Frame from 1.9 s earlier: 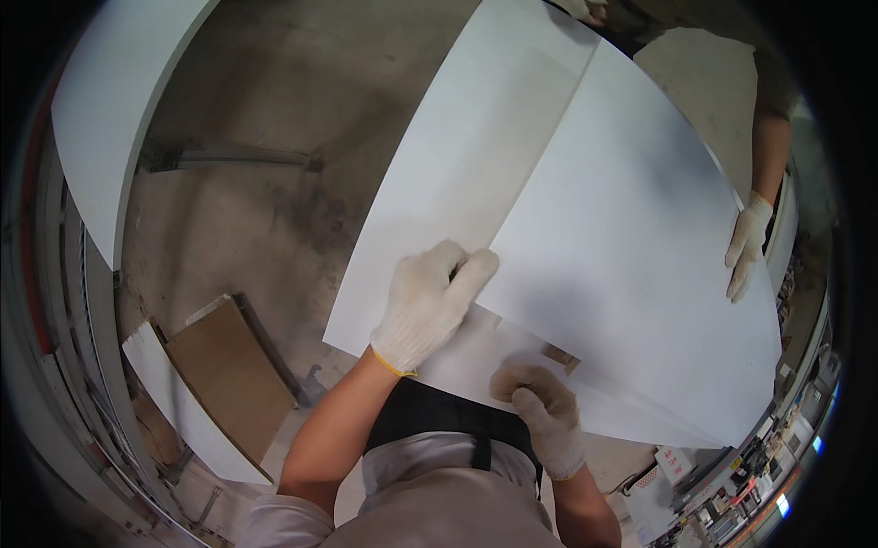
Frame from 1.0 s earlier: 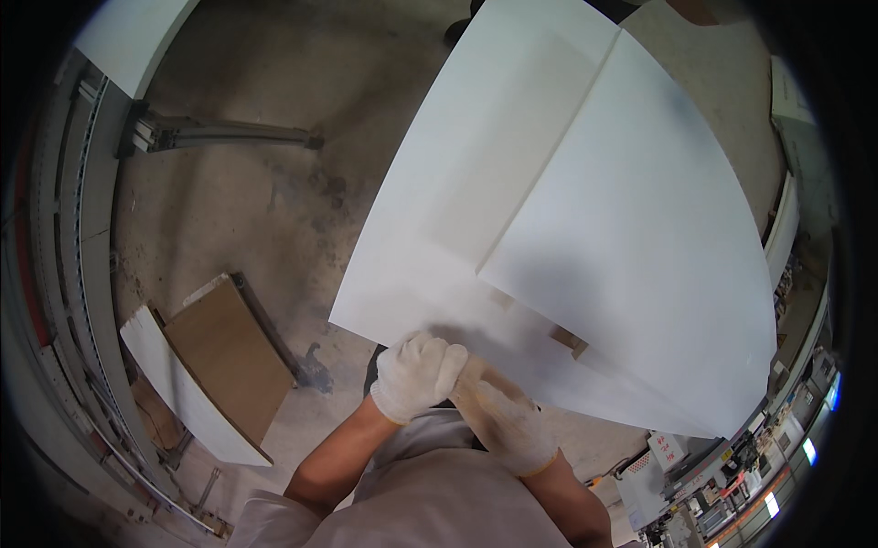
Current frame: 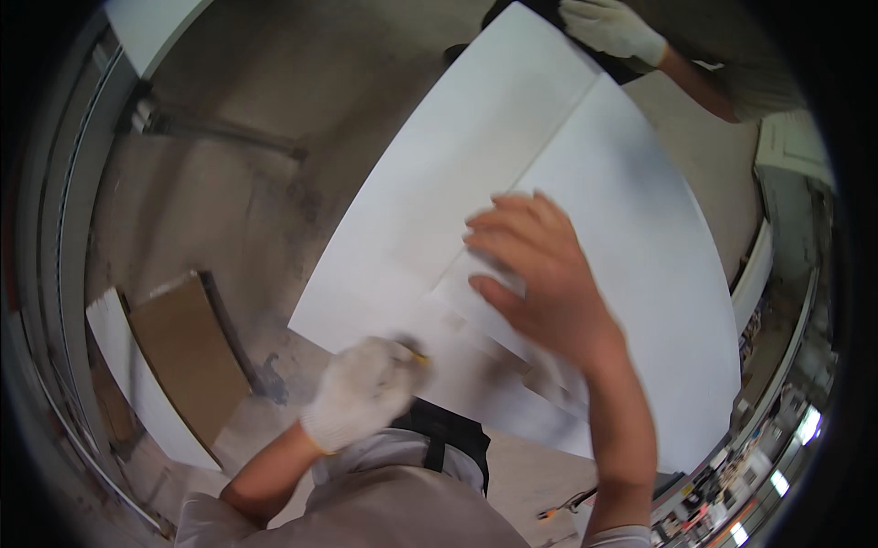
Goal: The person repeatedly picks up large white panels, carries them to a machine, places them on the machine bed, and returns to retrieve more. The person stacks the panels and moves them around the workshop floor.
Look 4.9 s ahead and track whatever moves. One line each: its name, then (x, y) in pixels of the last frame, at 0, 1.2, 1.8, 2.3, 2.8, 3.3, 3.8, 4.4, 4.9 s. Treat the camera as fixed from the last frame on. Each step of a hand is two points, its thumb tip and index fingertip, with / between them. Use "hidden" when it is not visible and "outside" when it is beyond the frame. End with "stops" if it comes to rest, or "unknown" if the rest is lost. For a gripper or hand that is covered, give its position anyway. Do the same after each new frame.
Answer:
white work glove with yellow cuff: (409, 364) (482, 372) (431, 429) (383, 465) (395, 464) (419, 395) (404, 405) (364, 480) (274, 449)
large white panel: (154, 22) (154, 22) (154, 22) (154, 22) (154, 22) (607, 190) (668, 273) outside hidden
left hand: (405, 379)/(400, 379) (481, 300)/(471, 336) (452, 389)/(431, 387) (379, 449)/(370, 441) (384, 431)/(377, 424) (412, 341)/(401, 346) (394, 354)/(386, 362) (341, 455)/(342, 448) (229, 425)/(248, 423)
right hand: (492, 286)/(486, 259) (587, 179)/(577, 170) (684, 404)/(692, 386) unknown

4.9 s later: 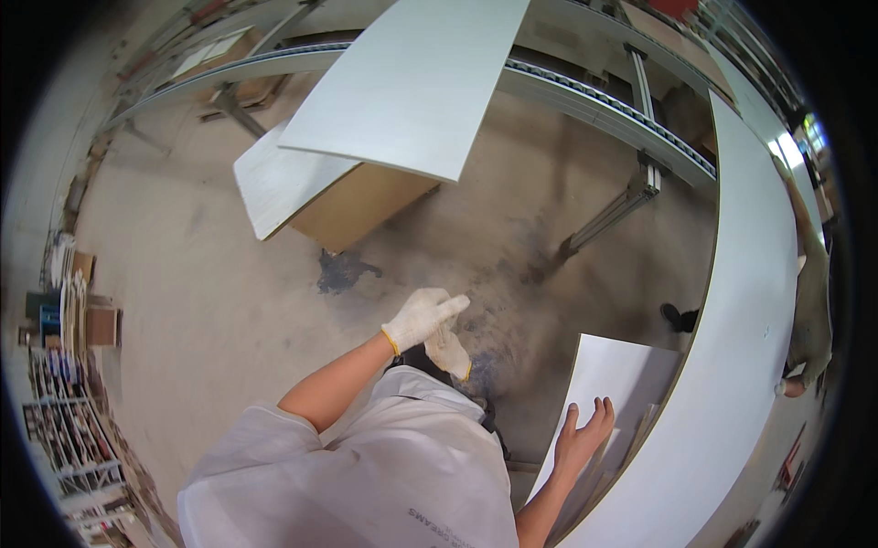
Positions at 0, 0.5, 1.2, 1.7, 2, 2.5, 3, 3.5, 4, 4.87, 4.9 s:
white work glove with yellow cuff: (447, 352) (445, 257) (476, 270) (547, 419) (567, 415) hidden hidden hidden (576, 412) (605, 316) (606, 315)
large white panel: (741, 329) (741, 329) (741, 329) (682, 512) (681, 495) (665, 488) (649, 504) (619, 532) outside stops
large white panel: (418, 75) (498, 85) (569, 124) (723, 215) stops
left hand: (465, 301)/(448, 315) (425, 184)/(439, 208) (471, 198)/(471, 219) (592, 410)/(566, 392) (602, 419)/(576, 410) (591, 442)/(602, 432) (604, 448)/(583, 430) (579, 485)/(558, 464) (582, 424)/(562, 409) (635, 313)/(615, 294) (636, 308)/(617, 289)
right hand: (575, 410)/(598, 401) (562, 394)/(588, 394) (594, 487)/(612, 492) (580, 521)/(592, 529) outside outside outside outside (594, 525)/(604, 533) (591, 412)/(603, 428) (590, 408)/(603, 424)

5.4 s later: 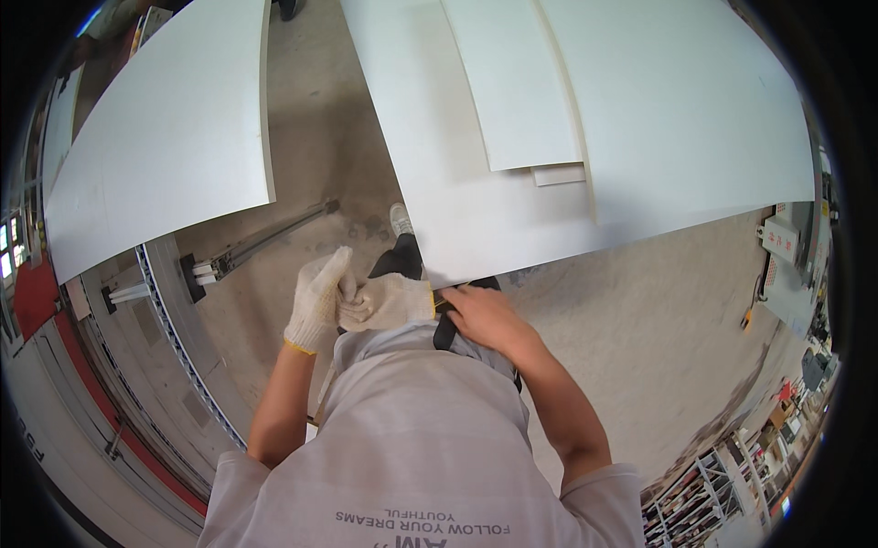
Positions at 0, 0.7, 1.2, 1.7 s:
white work glove with yellow cuff: (388, 303) (401, 292) (375, 259) (321, 200)
left hand: (346, 247)/(349, 280) (362, 233)/(367, 274) (395, 198)/(369, 238) (336, 149)/(319, 193)
right hand: (457, 304)/(455, 296) (482, 295)/(482, 283) (466, 135)/(476, 109) outside

